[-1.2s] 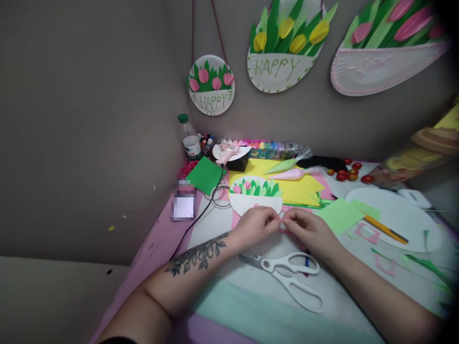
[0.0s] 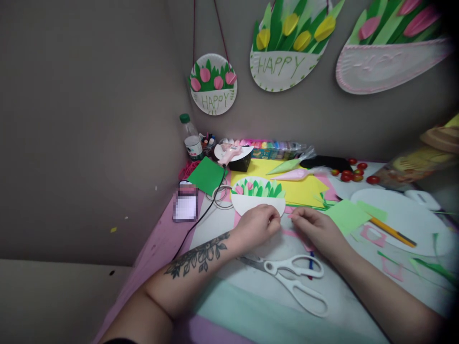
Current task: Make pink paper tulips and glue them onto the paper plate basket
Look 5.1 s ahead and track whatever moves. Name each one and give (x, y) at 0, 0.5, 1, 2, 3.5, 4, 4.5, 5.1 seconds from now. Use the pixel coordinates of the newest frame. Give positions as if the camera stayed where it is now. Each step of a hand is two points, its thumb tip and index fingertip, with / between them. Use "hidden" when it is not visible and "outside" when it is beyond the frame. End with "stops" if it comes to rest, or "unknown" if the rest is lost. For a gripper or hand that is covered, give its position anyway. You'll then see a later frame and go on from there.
small pink paper petal: (289, 216) (283, 226) stops
left hand: (279, 222)/(282, 225) (186, 206)/(174, 193) (176, 212)/(171, 191) (173, 214)/(179, 192) (172, 221)/(178, 197) (175, 216)/(181, 193) (172, 215)/(173, 196) (172, 215)/(174, 196)
right hand: (291, 217)/(294, 223) (285, 223)/(289, 229) stops

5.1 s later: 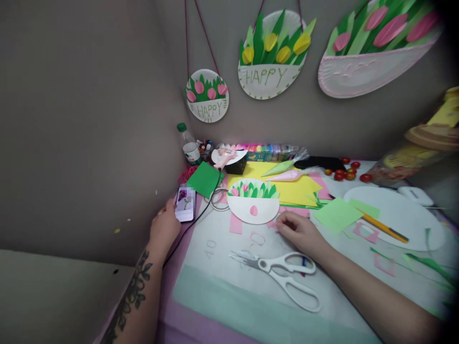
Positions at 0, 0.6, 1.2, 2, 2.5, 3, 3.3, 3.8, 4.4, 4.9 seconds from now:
left hand: (172, 218)/(173, 200) (165, 221)/(168, 204) (172, 215)/(177, 194) (178, 223)/(164, 204) (168, 219)/(162, 202) (186, 217)/(173, 202) (181, 216)/(170, 202) (168, 223)/(172, 206) (168, 216)/(172, 193) (171, 217)/(176, 194)

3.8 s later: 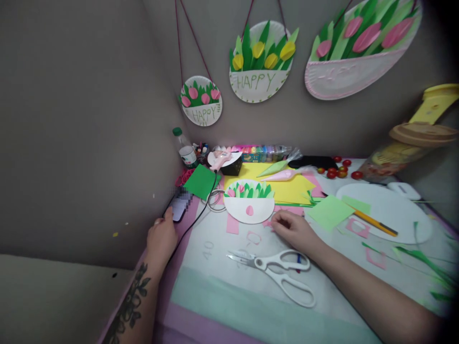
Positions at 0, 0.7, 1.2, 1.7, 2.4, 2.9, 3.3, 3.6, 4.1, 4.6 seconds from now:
left hand: (167, 226)/(170, 208) (166, 219)/(170, 196) (170, 220)/(174, 197) (169, 220)/(172, 197) (164, 222)/(166, 200) (179, 204)/(177, 184) unknown

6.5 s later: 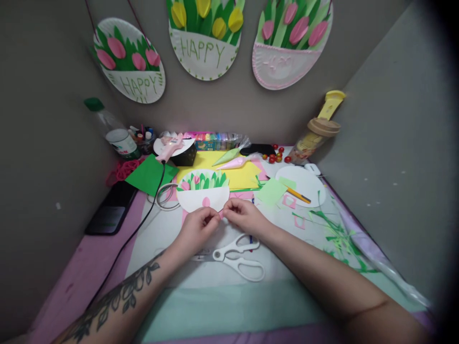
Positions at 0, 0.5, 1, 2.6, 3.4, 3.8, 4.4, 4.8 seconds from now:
small pink paper petal: (221, 214) (226, 210) (226, 211) (178, 191) (198, 195) (205, 202) (205, 205) (203, 208)
left hand: (217, 217)/(219, 222) (113, 211)/(118, 192) (188, 208)/(190, 203) (185, 192)/(188, 198) (196, 199)/(201, 198) (202, 204)/(207, 200) (203, 204)/(206, 205) (201, 203)/(205, 207)
right hand: (224, 213)/(226, 215) (226, 209)/(230, 212) (226, 209)/(228, 213) (164, 156)/(169, 162) (216, 193)/(215, 196) (215, 198)/(213, 203) (214, 199)/(213, 204) (218, 194)/(216, 198)

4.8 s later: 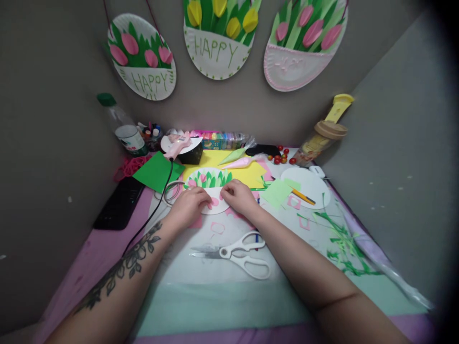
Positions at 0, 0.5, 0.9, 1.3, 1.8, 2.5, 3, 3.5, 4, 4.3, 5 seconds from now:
white-handled scissors: (232, 253) (232, 253) (232, 253) (232, 253) (232, 253) (293, 219) (296, 224) stops
pink paper tulip cutout: (215, 202) (215, 202) (215, 202) (212, 203) (216, 201) (216, 201) (215, 202) (220, 209) (205, 204) (209, 218) (218, 230)
small pink paper petal: (209, 205) (210, 205) (210, 204) (211, 204) (212, 203) (212, 203) (212, 199) (220, 207) (202, 203) (206, 216) (229, 212)
left hand: (208, 201)/(212, 204) (210, 202)/(212, 199) (207, 203)/(211, 199) (207, 205)/(210, 201) (208, 202)/(210, 196) (202, 194)/(205, 191) (211, 203)/(211, 200) (218, 208)/(217, 211) (204, 201)/(202, 207) (208, 216)/(205, 222) (212, 224)/(215, 224)
right hand: (224, 193)/(223, 197) (226, 190)/(224, 192) (219, 196)/(214, 195) (217, 202)/(212, 199) (225, 222)/(223, 216) (286, 215)/(285, 210) (216, 202)/(211, 199) (219, 209)/(223, 213) (205, 273)/(201, 237) (234, 260)/(233, 228) (232, 215)/(235, 218)

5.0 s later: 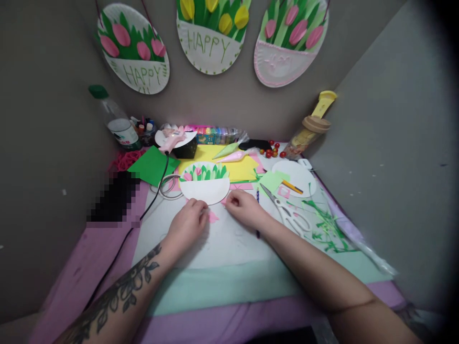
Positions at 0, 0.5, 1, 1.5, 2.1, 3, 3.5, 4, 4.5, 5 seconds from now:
small pink paper petal: (224, 202) (225, 202) (217, 207) (213, 211) (212, 213) (213, 212) (212, 212) (212, 213) (212, 213) (223, 202)
left hand: (208, 213)/(210, 213) (208, 206)/(207, 206) (203, 208)/(212, 203) (207, 209)/(209, 205) (207, 215)/(209, 214) (210, 215)/(213, 214) (209, 215)/(209, 207) stops
right hand: (227, 205)/(229, 207) (227, 206)/(225, 203) (221, 212)/(217, 209) (219, 214)/(214, 215) (218, 213)/(213, 215) (218, 215)/(214, 216) (218, 215)/(214, 215) (218, 215)/(213, 215) (218, 215)/(213, 214) (225, 207)/(222, 204)

